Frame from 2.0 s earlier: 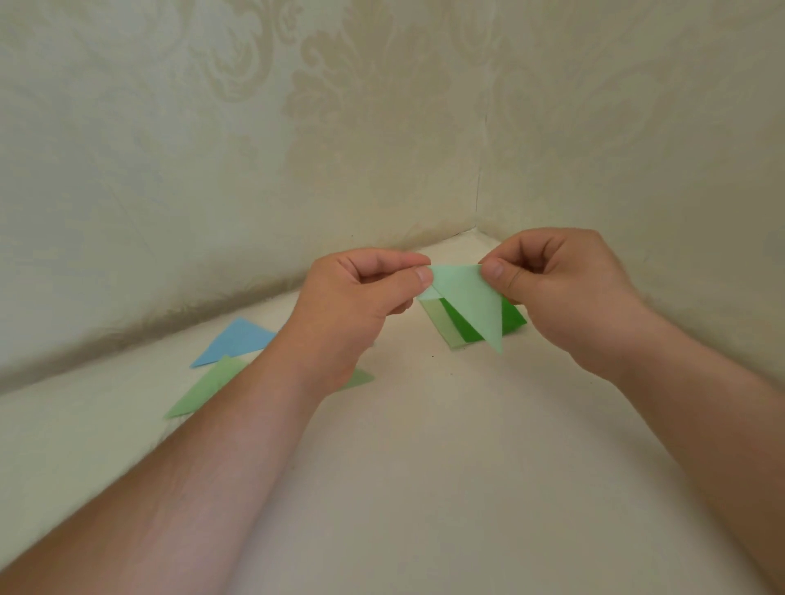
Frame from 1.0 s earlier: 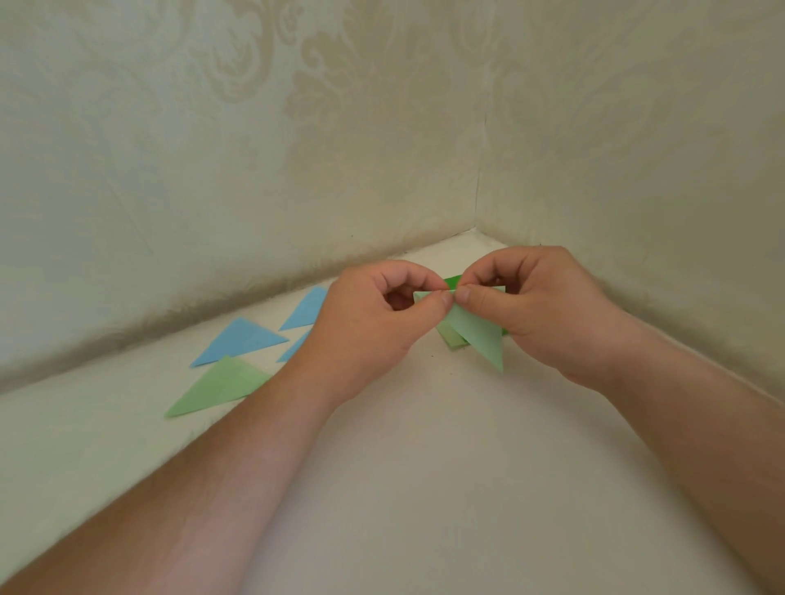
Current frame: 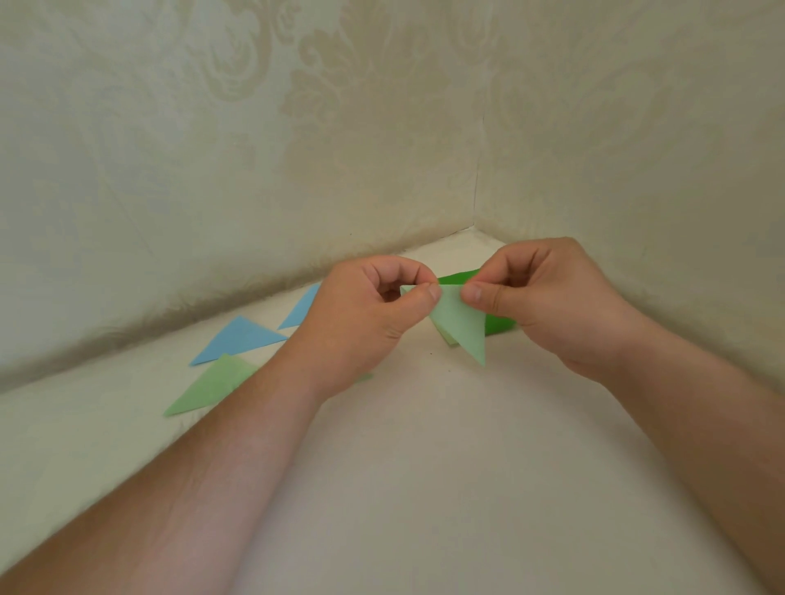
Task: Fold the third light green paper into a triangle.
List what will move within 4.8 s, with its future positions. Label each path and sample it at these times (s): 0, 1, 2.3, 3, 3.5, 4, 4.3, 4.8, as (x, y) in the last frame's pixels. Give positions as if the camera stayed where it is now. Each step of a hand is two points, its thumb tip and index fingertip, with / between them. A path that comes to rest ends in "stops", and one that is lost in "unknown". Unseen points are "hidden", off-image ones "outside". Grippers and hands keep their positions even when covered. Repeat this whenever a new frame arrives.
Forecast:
light green paper sheet: (457, 314) (469, 303) (476, 308) (454, 294) (465, 294) (450, 296) (438, 302) (451, 302)
left hand: (433, 289)/(434, 299) (420, 279)/(431, 286) (428, 280)/(430, 291) (420, 289)/(425, 280) (433, 290)/(434, 278) (427, 273)/(440, 270) (431, 268)/(434, 244) (440, 271)/(435, 250)
right hand: (459, 293)/(467, 299) (472, 275)/(491, 289) (472, 275)/(483, 287) (501, 221)/(473, 280) (477, 281)/(481, 268) (460, 309)/(472, 288) (472, 268)/(462, 281) (470, 288)/(458, 239)

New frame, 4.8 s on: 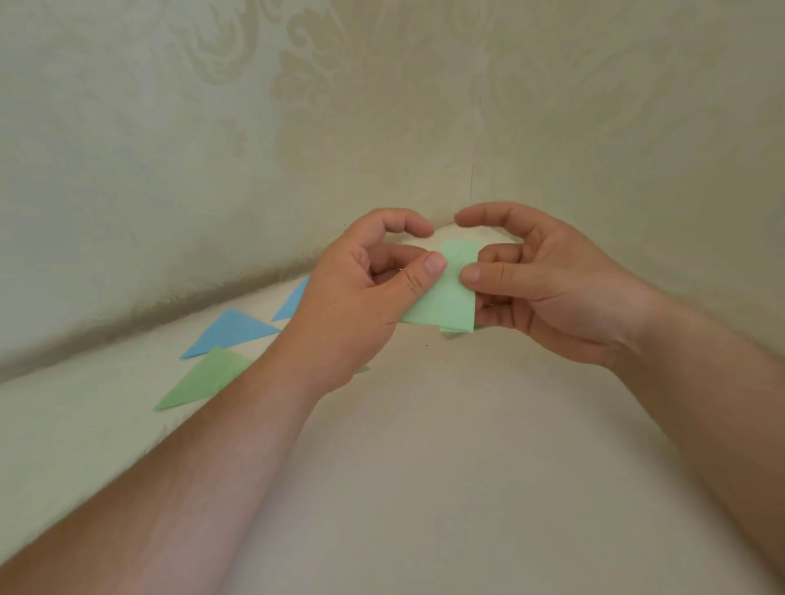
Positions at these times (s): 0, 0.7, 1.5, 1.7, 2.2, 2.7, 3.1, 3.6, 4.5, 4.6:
light green paper sheet: (446, 292) (430, 264) (437, 249) (430, 252) (429, 260) (414, 263) (421, 269) (434, 261) (450, 230) (452, 229)
left hand: (436, 260)/(430, 239) (402, 246)/(416, 243) (413, 288)/(434, 232) (408, 273)/(432, 233) (428, 271)/(438, 244) (411, 250)/(423, 245) (417, 253)/(431, 246) (428, 291)/(435, 253) (436, 285)/(436, 243) (437, 282)/(435, 246)
right hand: (466, 278)/(454, 227) (458, 274)/(451, 289) (467, 254)/(473, 227) (462, 264)/(464, 239) (465, 255)/(458, 255) (465, 287)/(441, 275) (442, 316)/(430, 285) (450, 295)/(448, 279) (459, 251)/(485, 247) (461, 250)/(487, 238)

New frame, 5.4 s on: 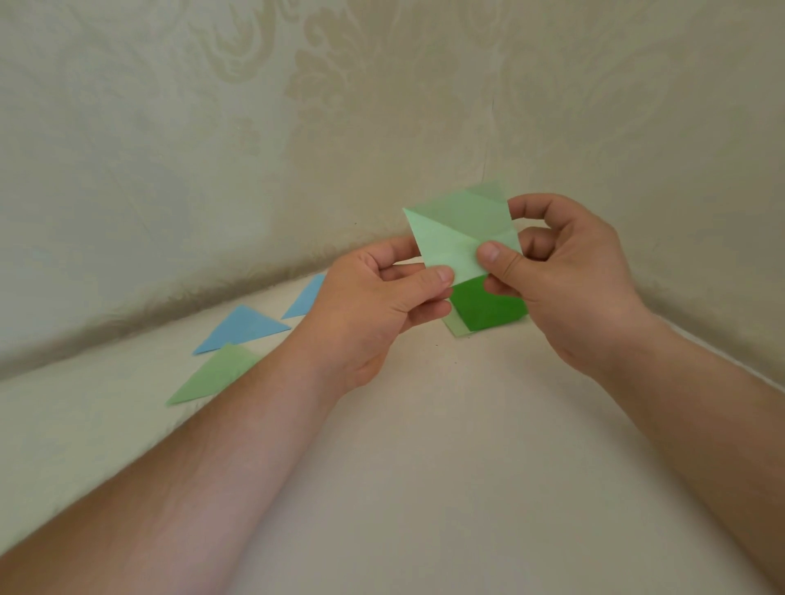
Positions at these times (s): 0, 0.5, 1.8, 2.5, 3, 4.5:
light green paper sheet: (464, 231) (458, 230) (459, 232) (447, 230) (447, 236) (458, 224)
left hand: (449, 276)/(444, 246) (444, 274)/(434, 238) (444, 289)/(452, 254) (433, 285)/(436, 251) (418, 279)/(421, 249) (425, 270)/(434, 279)
right hand: (480, 248)/(497, 214) (470, 256)/(472, 238) (454, 283)/(458, 283) (467, 270)/(489, 280) (474, 285)/(495, 301) (480, 280)/(503, 289)

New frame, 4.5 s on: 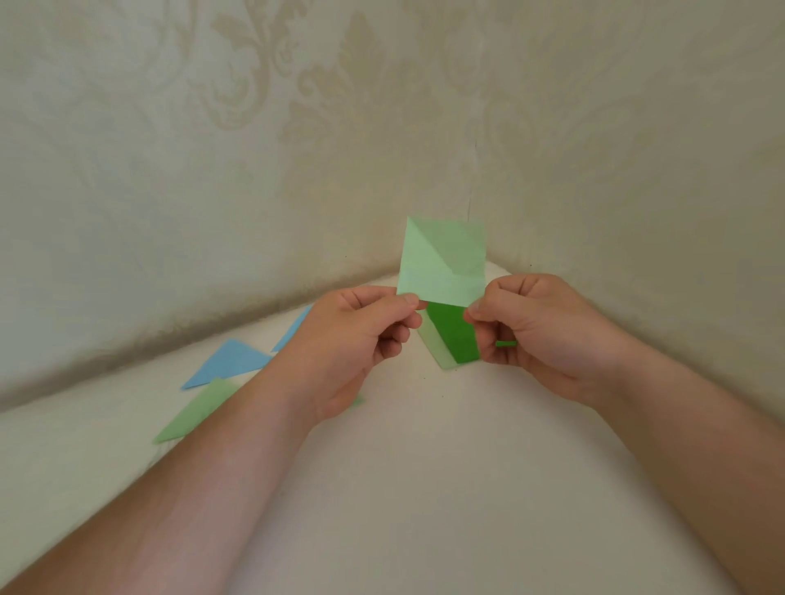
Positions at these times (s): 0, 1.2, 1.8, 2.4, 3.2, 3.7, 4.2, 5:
light green paper sheet: (443, 261) (469, 345) (482, 337) (478, 347) (484, 340) (482, 346) (483, 352) (467, 364)
left hand: (412, 304)/(421, 313) (435, 327)/(428, 280) (445, 352)/(454, 304) (448, 329)/(433, 323) (437, 319)/(436, 303) (441, 325)/(442, 309) (433, 318)/(441, 312) (428, 327)/(432, 302)
right hand: (465, 315)/(486, 325) (455, 304)/(455, 274) (474, 301)/(462, 289) (460, 313)/(454, 317) (452, 314)/(463, 315) (457, 309)/(466, 319) (454, 314)/(467, 319) (451, 326)/(455, 335)

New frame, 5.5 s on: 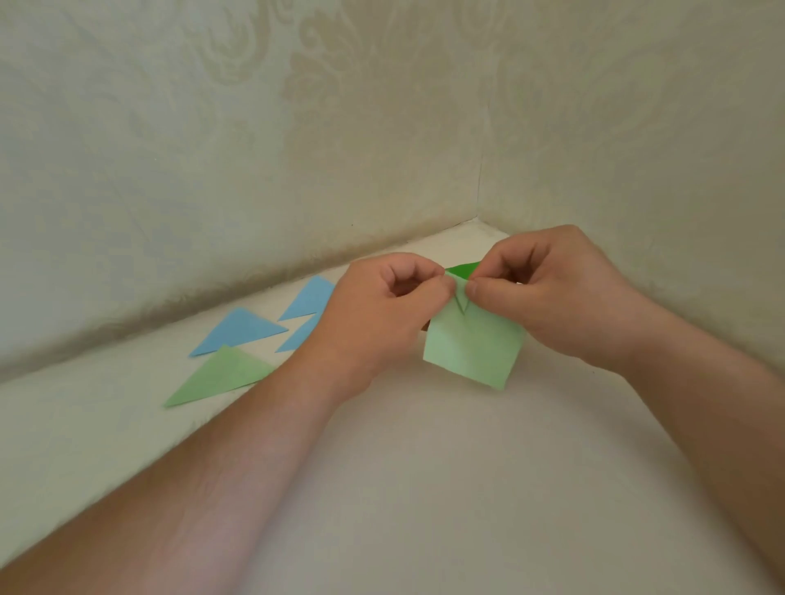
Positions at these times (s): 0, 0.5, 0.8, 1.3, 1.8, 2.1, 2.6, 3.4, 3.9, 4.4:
light green paper sheet: (475, 332) (471, 328) (470, 325) (475, 318) (470, 323) (466, 325) (464, 334) (442, 242) (478, 258) (473, 257)
left hand: (441, 285)/(454, 288) (451, 286)/(458, 295) (451, 282)/(461, 299) (453, 300)/(463, 305) (453, 300)/(462, 304) (451, 288)/(455, 291) (431, 281)/(442, 289) (401, 267)/(400, 257) (433, 286)/(436, 285) (443, 284)/(434, 281)
right hand: (468, 287)/(474, 303) (466, 279)/(470, 294) (467, 276)/(469, 290) (473, 269)/(478, 287) (468, 276)/(473, 292) (466, 278)/(471, 294) (462, 289)/(470, 305) (508, 273)/(476, 217) (468, 260)/(482, 265) (479, 256)/(503, 239)

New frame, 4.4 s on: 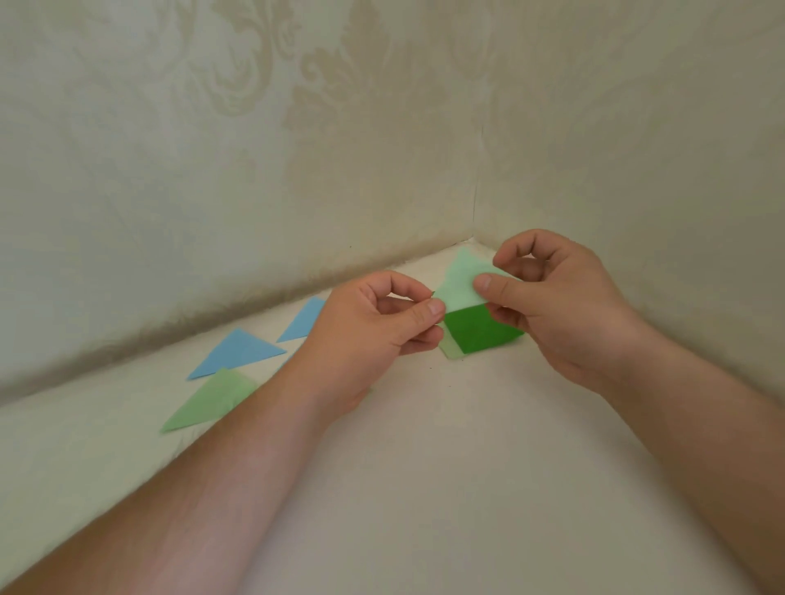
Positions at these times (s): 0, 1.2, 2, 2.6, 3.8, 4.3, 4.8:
light green paper sheet: (469, 281) (471, 265) (467, 270) (458, 267) (452, 262) (488, 295) (500, 307)
left hand: (439, 307)/(431, 304) (440, 306)/(437, 323) (433, 310)/(428, 324) (427, 305)/(417, 321) (422, 298)/(409, 322) (430, 293)/(432, 301) (442, 303)/(445, 313)
right hand: (474, 280)/(498, 264) (450, 308)/(448, 307) (468, 296)/(475, 293) (477, 280)/(500, 291) (494, 265)/(495, 278) (487, 293)/(478, 265) (458, 300)/(461, 303)

